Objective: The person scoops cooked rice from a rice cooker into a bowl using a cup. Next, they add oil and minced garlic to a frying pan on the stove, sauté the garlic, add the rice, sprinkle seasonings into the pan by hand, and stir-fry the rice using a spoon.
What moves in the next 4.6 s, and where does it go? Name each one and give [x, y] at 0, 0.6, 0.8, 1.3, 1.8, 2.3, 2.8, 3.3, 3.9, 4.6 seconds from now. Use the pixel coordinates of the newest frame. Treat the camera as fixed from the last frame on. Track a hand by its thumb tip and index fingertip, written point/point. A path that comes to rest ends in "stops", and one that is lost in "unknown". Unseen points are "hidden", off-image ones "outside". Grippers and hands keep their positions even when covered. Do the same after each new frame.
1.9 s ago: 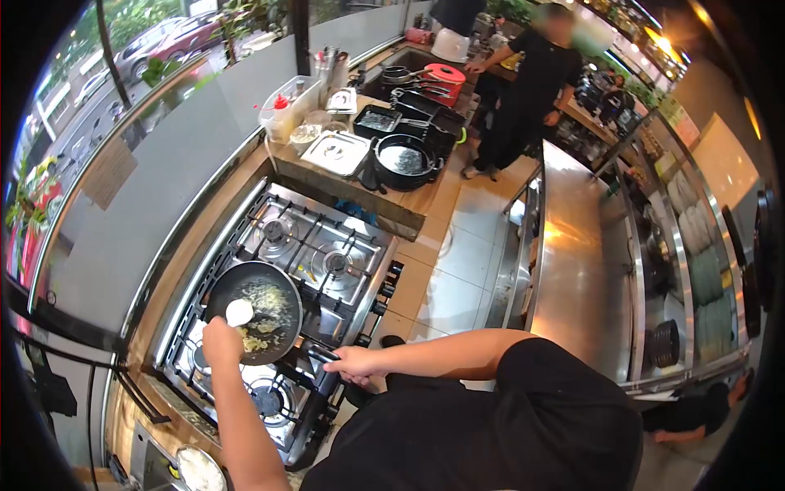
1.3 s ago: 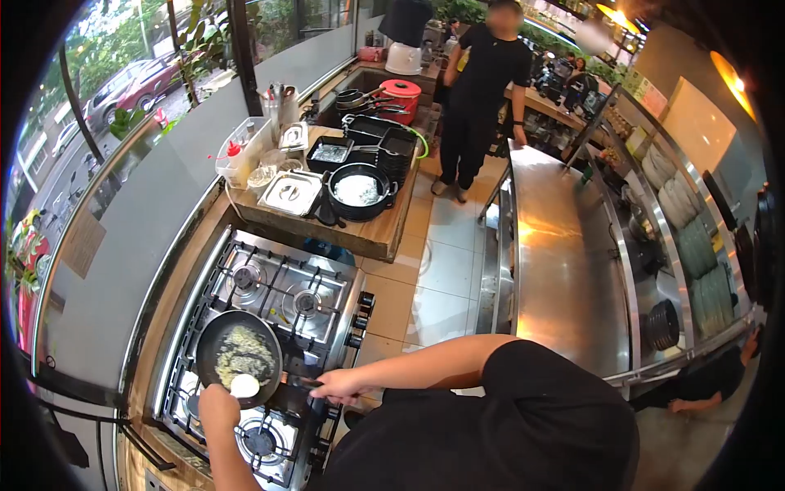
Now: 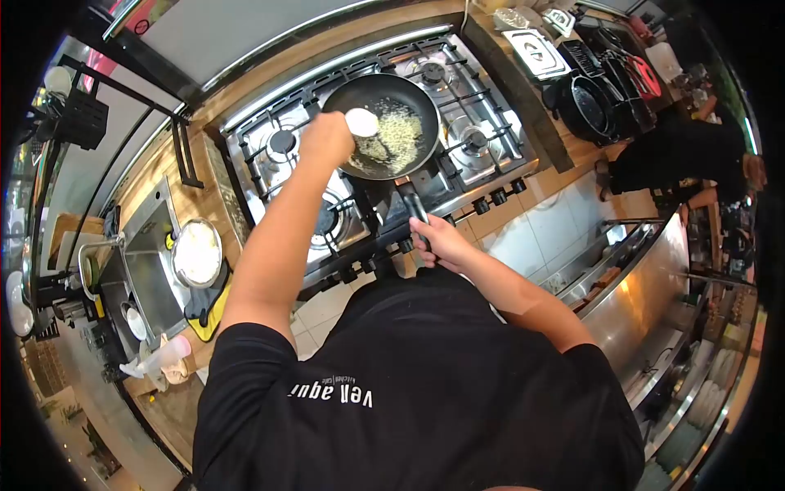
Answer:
white plastic serving spoon: [359, 123] [374, 130] [360, 104] [324, 129] [151, 278] [169, 258] [273, 171] [337, 125] [381, 138] [389, 133]
round steel bowl: [198, 253] [198, 253] [198, 253] [198, 253] [198, 253] [207, 254] [373, 248] [515, 217] [536, 175] [552, 209]
left hand: [338, 138]/[335, 136] [354, 137]/[349, 132] [338, 138]/[333, 134] [318, 171]/[313, 167] [169, 313]/[167, 307] [179, 294]/[178, 287] [256, 215]/[256, 208] [305, 164]/[306, 157] [360, 143]/[353, 140] [378, 131]/[369, 129]
right hand: [415, 220]/[420, 230] [432, 211]/[433, 222] [436, 216]/[438, 223] [452, 246]/[452, 226] [257, 269]/[261, 260] [227, 241]/[236, 247] [403, 262]/[402, 266] [523, 250]/[521, 247] [560, 200]/[552, 190] [568, 238]/[563, 227]

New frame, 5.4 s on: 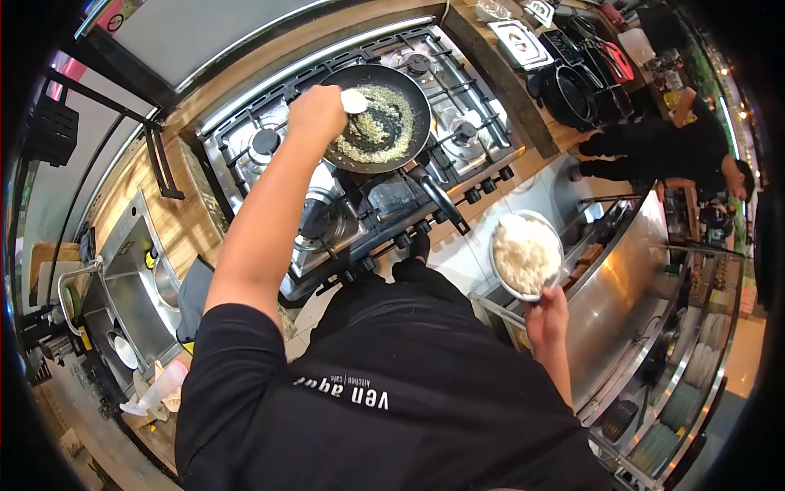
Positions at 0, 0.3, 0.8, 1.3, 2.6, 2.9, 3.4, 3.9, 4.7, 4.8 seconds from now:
white plastic serving spoon: [352, 102] [346, 105] [382, 112] [381, 149] [381, 115] [334, 131] [335, 139] [326, 145] [376, 127] [382, 127]
round steel bowl: [526, 254] [531, 254] [550, 193] [578, 139] [527, 148] [485, 120] [384, 82] [391, 82] [460, 73] [493, 100]
left hand: [337, 120]/[334, 114] [335, 114]/[332, 111] [359, 127]/[353, 122] [375, 151]/[364, 150] [365, 134]/[359, 132] [323, 154]/[318, 141] [316, 157]/[311, 149] [309, 163]/[302, 155] [370, 145]/[366, 141] [369, 145]/[365, 145]
right hand: [549, 292]/[545, 273] [550, 287]/[544, 265] [562, 223]/[559, 218] [564, 164]/[571, 168] [533, 174]/[531, 164] [503, 139]/[498, 126] [416, 75]/[412, 73] [418, 79]/[411, 75] [472, 94]/[471, 87] [500, 126]/[498, 117]

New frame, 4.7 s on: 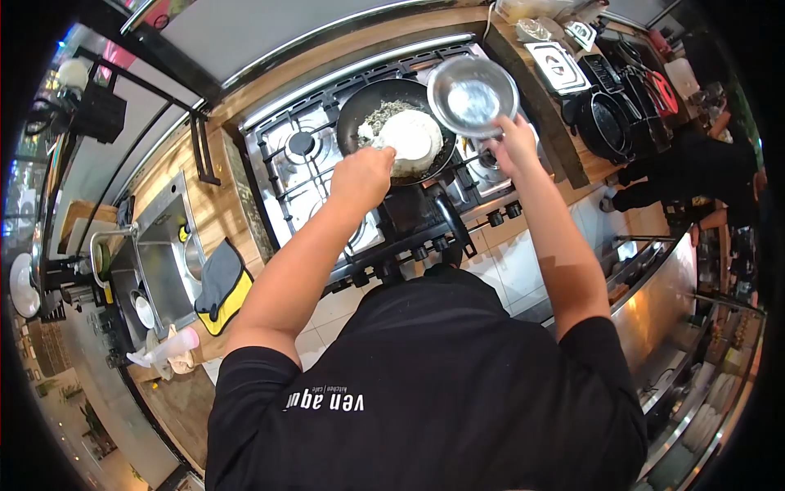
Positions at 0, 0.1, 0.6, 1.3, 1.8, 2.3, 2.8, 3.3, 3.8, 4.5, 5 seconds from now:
white plastic serving spoon: [395, 142] [403, 143] [431, 118] [371, 127] [383, 101] [395, 88] [387, 113] [261, 103] [142, 229] [377, 158] [391, 144]
round steel bowl: [472, 96] [502, 126] [554, 173] [537, 176] [536, 184] [540, 194] [502, 154] [309, 251] [187, 282] hidden hidden
left hand: [387, 159]/[385, 155] [389, 159]/[386, 158] [424, 127]/[418, 128] [363, 143]/[357, 145] [371, 115]/[366, 117] [381, 96]/[375, 99] [378, 132]/[374, 134] [244, 135]/[246, 125] [141, 263]/[138, 253] [359, 171]/[357, 170] [375, 157]/[368, 156]
right hand: [495, 117]/[496, 109] [522, 151]/[522, 142] [572, 194]/[567, 191] [559, 187]/[553, 182] [559, 195]/[553, 190] [562, 207]/[556, 202] [531, 165]/[526, 161] [328, 232]/[328, 230] [190, 277]/[195, 272] [439, 221]/[438, 235] [466, 208]/[469, 221]

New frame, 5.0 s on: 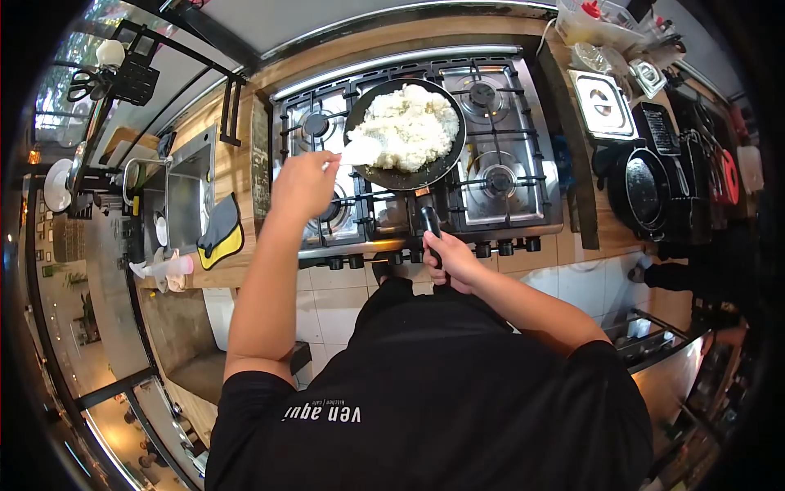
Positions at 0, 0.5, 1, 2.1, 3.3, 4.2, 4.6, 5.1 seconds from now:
white plastic serving spoon: [359, 152] [402, 150] [413, 125] [417, 100] [375, 111] [365, 123] [409, 136] [444, 130]
left hand: [337, 163]/[336, 160] [386, 157]/[384, 160] [390, 135]/[392, 133] [397, 99]/[395, 101] [358, 120]/[357, 120] [346, 132]/[344, 131] [385, 140]/[383, 140] [423, 139]/[420, 139]

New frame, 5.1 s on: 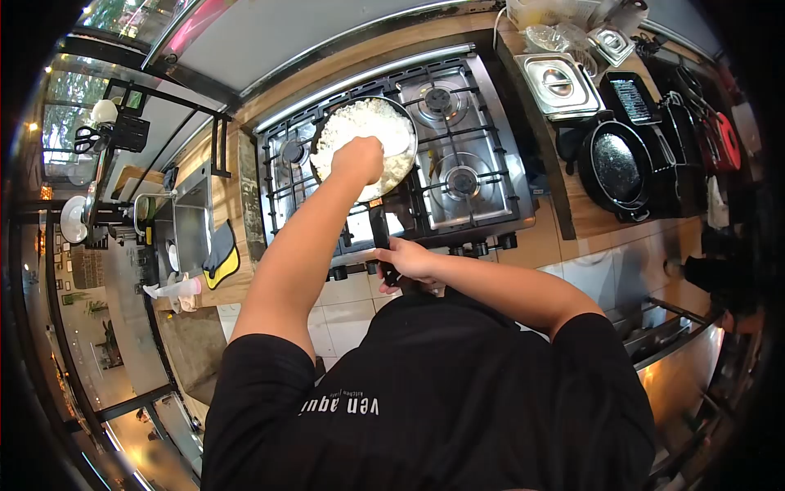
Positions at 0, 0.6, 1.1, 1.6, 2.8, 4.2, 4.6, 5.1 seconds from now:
black frying pan: [364, 149] [350, 159] [333, 177] [342, 164] [336, 161] [357, 153] stops
white plastic serving spoon: [392, 141] [436, 197] [554, 312] [556, 304] [537, 280] [354, 183] [347, 157] [335, 145]
left hand: [372, 154]/[372, 154] [386, 255]/[376, 240] [329, 246]/[322, 260] [343, 258]/[337, 271] [351, 256]/[349, 261] [334, 193]/[335, 191] [330, 163]/[328, 165] [322, 147]/[321, 150]
right hand: [377, 251]/[380, 258] [426, 228]/[418, 234] [531, 330]/[519, 333] [533, 332]/[520, 338] [525, 311]/[516, 322] [536, 193]/[531, 165] [606, 56]/[607, 58] [559, 56]/[574, 60]

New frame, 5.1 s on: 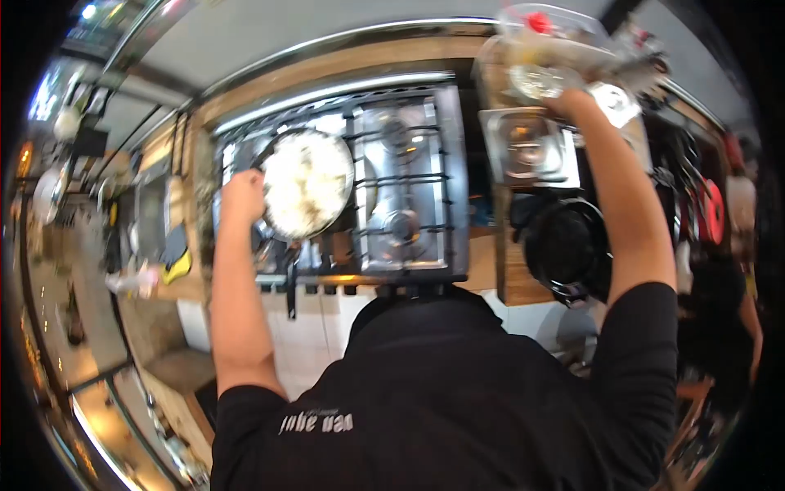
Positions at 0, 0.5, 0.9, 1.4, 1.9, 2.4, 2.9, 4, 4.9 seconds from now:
white plastic serving spoon: [277, 178] [268, 176] [278, 164] [279, 215] [272, 200] [273, 226] [303, 217] [290, 176] [487, 107]
left hand: [264, 182]/[264, 182] [253, 192]/[256, 190] [263, 182]/[266, 182] [269, 240]/[273, 236] [260, 219]/[260, 215] [255, 233]/[256, 227] [283, 228]/[281, 222] [276, 191]/[271, 193] [492, 155]/[481, 160]
right hand: [545, 105]/[561, 111] [544, 109]/[555, 117] [542, 111]/[552, 120] [542, 107]/[553, 116] [542, 103]/[554, 113] [540, 104]/[553, 115] [540, 107]/[555, 119] [537, 103]/[552, 122] [561, 160]/[576, 165]

